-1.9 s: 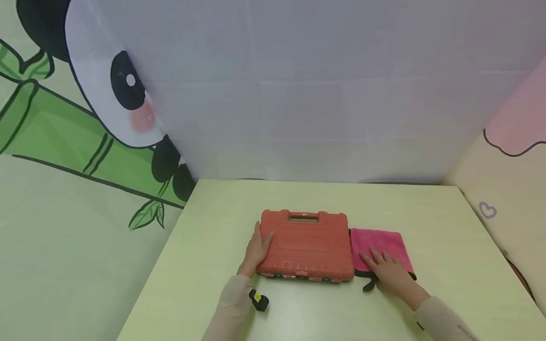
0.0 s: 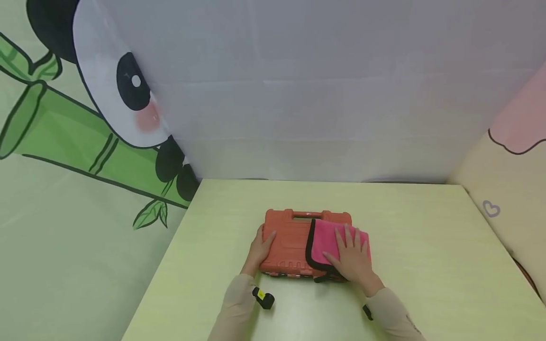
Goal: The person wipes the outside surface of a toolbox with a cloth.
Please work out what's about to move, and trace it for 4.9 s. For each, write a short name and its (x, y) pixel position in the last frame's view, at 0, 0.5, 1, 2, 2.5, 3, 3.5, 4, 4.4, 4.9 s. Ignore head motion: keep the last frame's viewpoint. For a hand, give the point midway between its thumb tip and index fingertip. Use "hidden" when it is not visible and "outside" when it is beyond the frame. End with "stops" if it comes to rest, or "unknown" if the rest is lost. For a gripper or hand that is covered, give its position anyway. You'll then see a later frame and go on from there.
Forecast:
pink cloth with black trim: (339, 247) (327, 254) (301, 253) (339, 254) (304, 257) (299, 257) (334, 264) (315, 262) (291, 259) (304, 260)
right hand: (323, 240) (302, 245) (274, 246) (315, 246) (279, 248) (276, 250) (310, 255) (291, 252) (268, 248) (283, 251)

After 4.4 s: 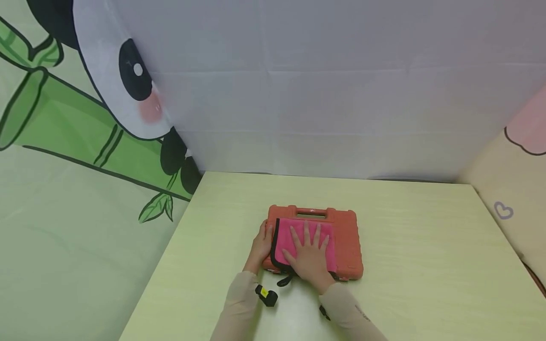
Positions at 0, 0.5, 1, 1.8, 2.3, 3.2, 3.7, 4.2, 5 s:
pink cloth with black trim: (304, 246) (316, 247) (346, 242) (307, 231) (326, 231) (307, 233) (301, 232) (311, 243) (344, 232)
left hand: (262, 222) (262, 221) (263, 220) (265, 219) (261, 223) (257, 226) (259, 225) (261, 230) (274, 221)
right hand: (280, 237) (295, 239) (327, 233) (285, 218) (306, 217) (284, 218) (277, 218) (302, 230) (337, 227)

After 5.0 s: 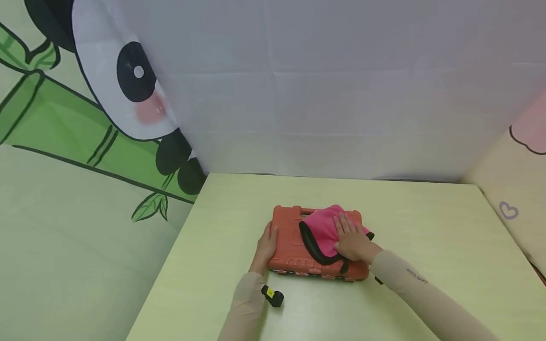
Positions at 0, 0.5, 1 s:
pink cloth with black trim: (334, 234) (345, 229) (318, 244)
right hand: (327, 229) (341, 223) (298, 239)

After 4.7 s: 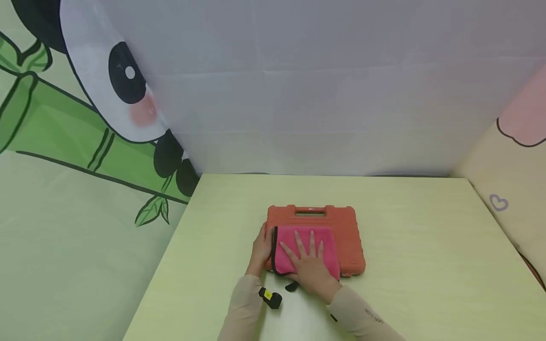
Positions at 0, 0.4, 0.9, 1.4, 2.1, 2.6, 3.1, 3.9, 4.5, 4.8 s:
pink cloth with black trim: (305, 253) (337, 253) (342, 250) (302, 240) (361, 230) (341, 227) (306, 228) (351, 216) (321, 214) (303, 215)
right hand: (276, 259) (313, 259) (321, 249) (282, 239) (345, 229) (319, 227) (286, 230) (333, 214) (295, 216) (278, 220)

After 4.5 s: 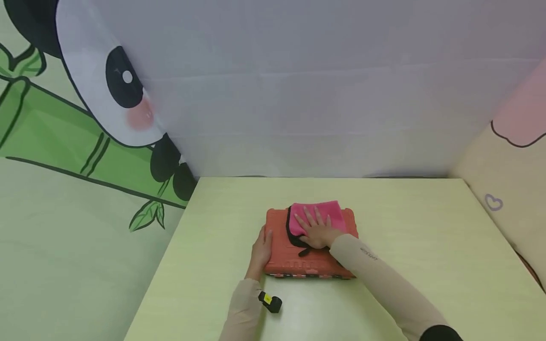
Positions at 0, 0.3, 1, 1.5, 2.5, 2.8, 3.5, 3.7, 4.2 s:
pink cloth with black trim: (317, 224) (298, 226) (339, 225) (317, 231) (327, 236) (338, 234) (309, 242) (300, 245) (342, 245)
left hand: (261, 226) (261, 226) (257, 229) (256, 228) (252, 233) (253, 233) (255, 231) stops
right hand: (290, 225) (272, 229) (318, 222) (294, 227) (307, 231) (319, 230) unknown

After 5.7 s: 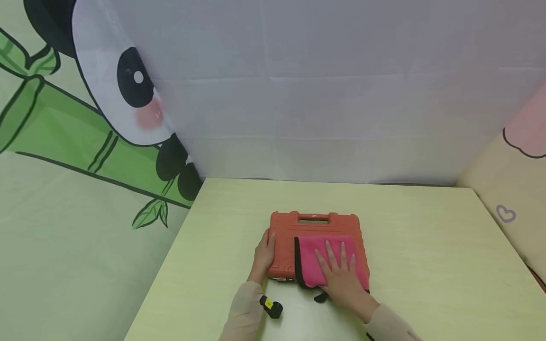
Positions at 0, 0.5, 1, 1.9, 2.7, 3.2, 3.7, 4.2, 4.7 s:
pink cloth with black trim: (331, 263) (355, 264) (309, 263) (351, 266) (348, 262) (348, 246) (350, 238) (352, 279) (345, 239)
right hand: (309, 266) (333, 266) (285, 264) (336, 267) (353, 255) (350, 244) (351, 240) (354, 277) (347, 242)

